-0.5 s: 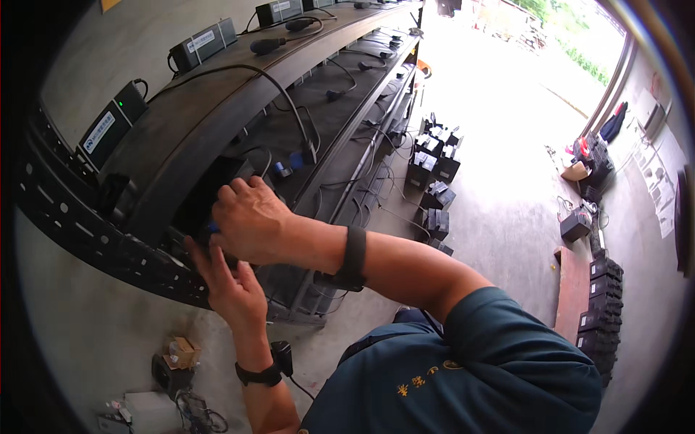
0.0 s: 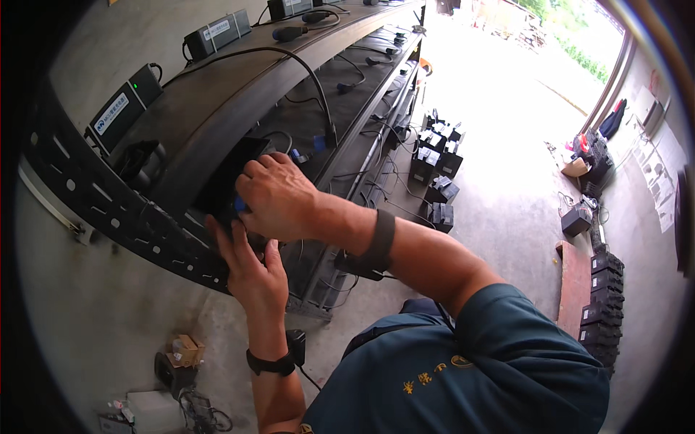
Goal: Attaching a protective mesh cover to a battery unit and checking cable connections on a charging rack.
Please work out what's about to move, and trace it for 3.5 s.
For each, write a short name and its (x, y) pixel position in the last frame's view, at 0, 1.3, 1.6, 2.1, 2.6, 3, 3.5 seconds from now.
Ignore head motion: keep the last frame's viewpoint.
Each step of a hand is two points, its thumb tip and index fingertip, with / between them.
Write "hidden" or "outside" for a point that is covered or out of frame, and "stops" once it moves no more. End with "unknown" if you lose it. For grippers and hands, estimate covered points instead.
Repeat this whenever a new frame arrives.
black charging plug with blue tip and cable: (240, 204) (317, 139) (326, 129) stops
left hand: (269, 241)/(234, 219) (242, 256)/(216, 248) (241, 256)/(214, 248) (246, 251)/(216, 247) (248, 250)/(220, 248) (272, 246)/(247, 235) (279, 250)/(258, 261)
right hand: (248, 214)/(253, 195) (307, 157)/(303, 143) (320, 151)/(315, 129) (322, 151)/(319, 117) (379, 206)/(372, 201) (437, 277)/(439, 278) (441, 256)/(440, 258)

